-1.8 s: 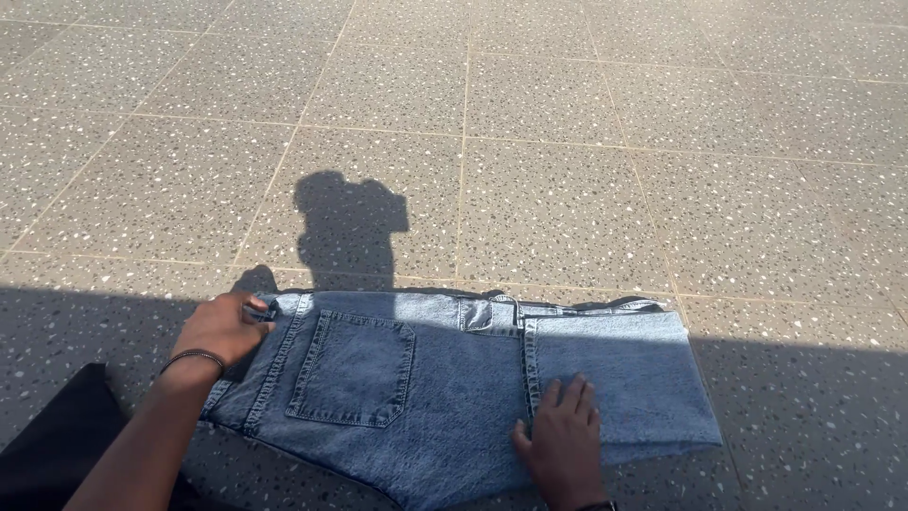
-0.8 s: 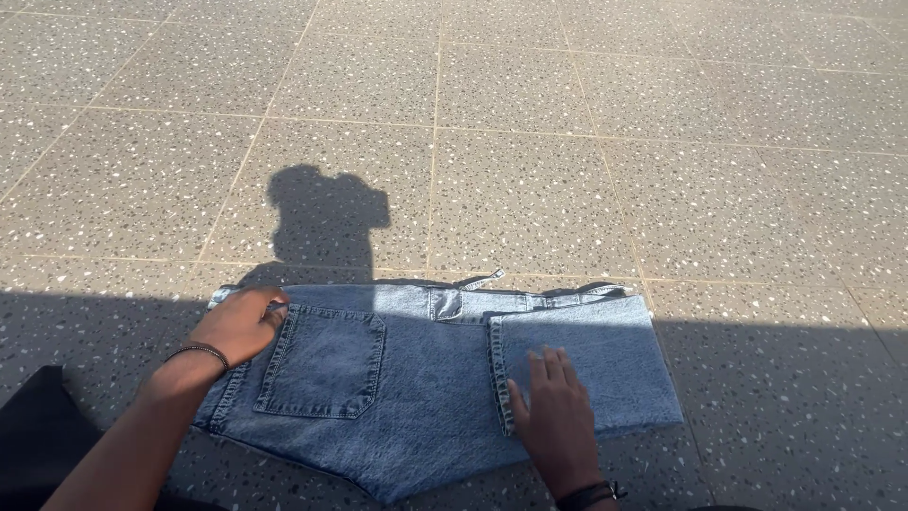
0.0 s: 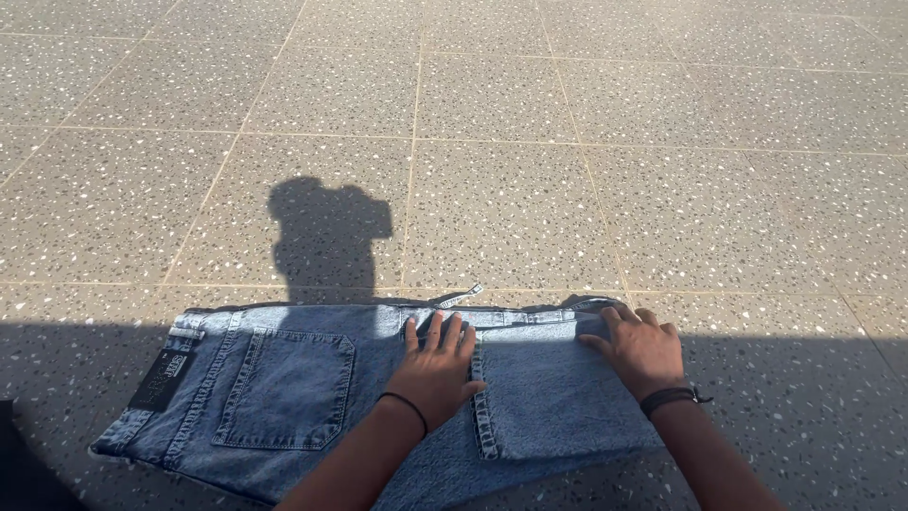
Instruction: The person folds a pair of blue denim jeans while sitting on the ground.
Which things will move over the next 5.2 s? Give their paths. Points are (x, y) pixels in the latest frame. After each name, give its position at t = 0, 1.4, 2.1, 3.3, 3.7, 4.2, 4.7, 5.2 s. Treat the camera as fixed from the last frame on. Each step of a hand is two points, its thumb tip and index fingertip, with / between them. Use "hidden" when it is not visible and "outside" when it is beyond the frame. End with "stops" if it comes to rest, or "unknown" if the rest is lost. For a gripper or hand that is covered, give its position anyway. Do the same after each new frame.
blue denim jeans: (383, 397) (415, 403) (402, 398) (375, 403) (384, 406) (423, 403) (492, 414) (428, 410)
left hand: (474, 390)/(473, 335) (652, 288)/(656, 297) (610, 378)/(599, 332) (466, 356)/(435, 334) (533, 397)/(490, 341) (548, 436)/(523, 386) (336, 345)/(360, 358) (350, 359)/(352, 348)
right hand: (583, 339)/(607, 311) (701, 365)/(698, 340) (700, 360)/(711, 339) (545, 350)/(592, 310) (568, 353)/(633, 336) (659, 370)/(677, 361) (603, 352)/(628, 327) (386, 454)/(420, 414)

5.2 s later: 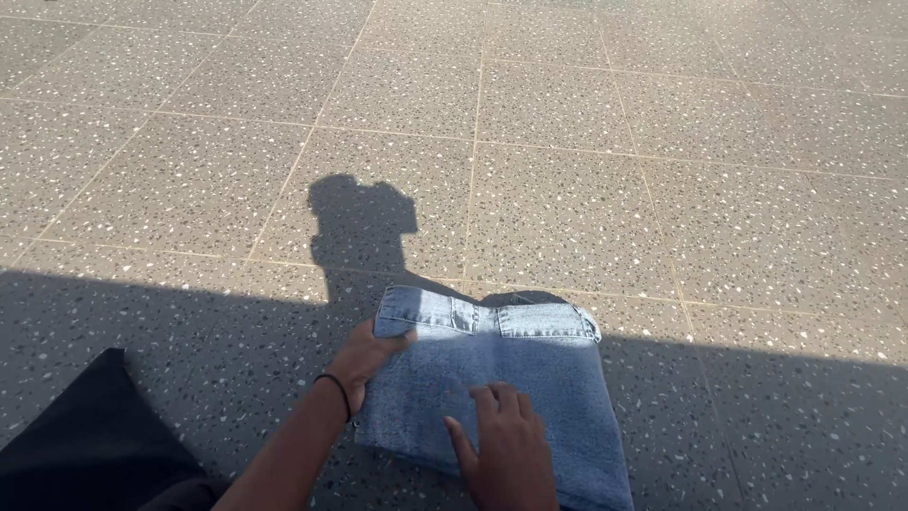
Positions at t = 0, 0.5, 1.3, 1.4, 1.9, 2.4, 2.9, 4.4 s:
blue denim jeans: (485, 390) (474, 391) (494, 393) (494, 395) (481, 382) (541, 391) (578, 396) (545, 384)
left hand: (414, 336)/(413, 327) (398, 342)/(395, 340) (411, 341)/(404, 340) (407, 345)/(400, 346) (405, 334)/(404, 326) (437, 310)/(424, 305) (361, 339)/(353, 349) (530, 303)/(535, 335)
right hand: (448, 425)/(478, 392) (566, 392)/(603, 362) (562, 344)/(576, 304) (549, 352)/(590, 301) (487, 448)/(560, 380) (657, 360)/(660, 334) (868, 402)/(893, 366) (628, 348)/(545, 334)

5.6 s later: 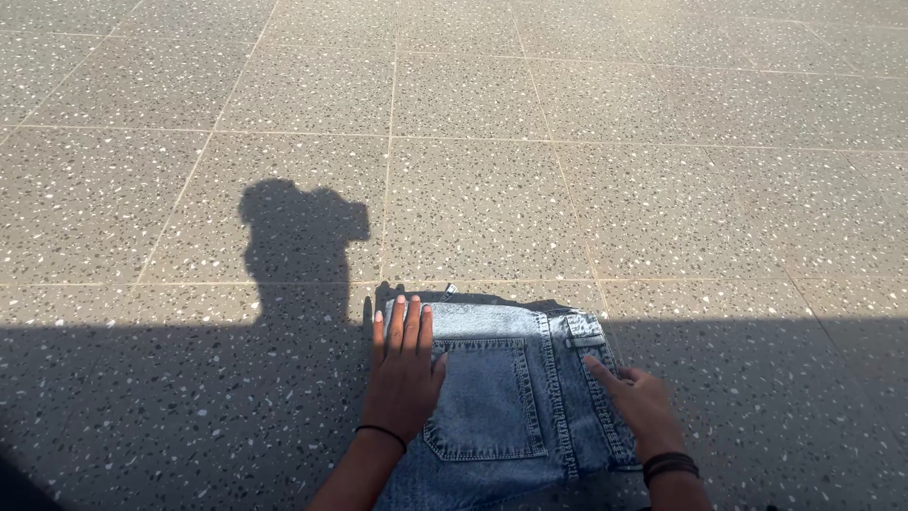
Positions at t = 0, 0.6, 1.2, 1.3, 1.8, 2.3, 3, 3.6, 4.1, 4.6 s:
blue denim jeans: (497, 405) (494, 400) (506, 393) (506, 394) (498, 392) (486, 404) (260, 358) outside outside outside
left hand: (447, 358)/(425, 308) (430, 326)/(415, 310) (471, 340)/(455, 297) (492, 366)/(470, 315) (460, 366)/(420, 322) (426, 405)/(371, 376) (165, 272)/(117, 251) outside outside outside
right hand: (597, 364)/(602, 384) (572, 357)/(603, 373) (543, 335)/(591, 307) (469, 362)/(508, 303) (509, 345)/(560, 303) (549, 344)/(618, 335) (414, 346)/(396, 350) outside outside outside

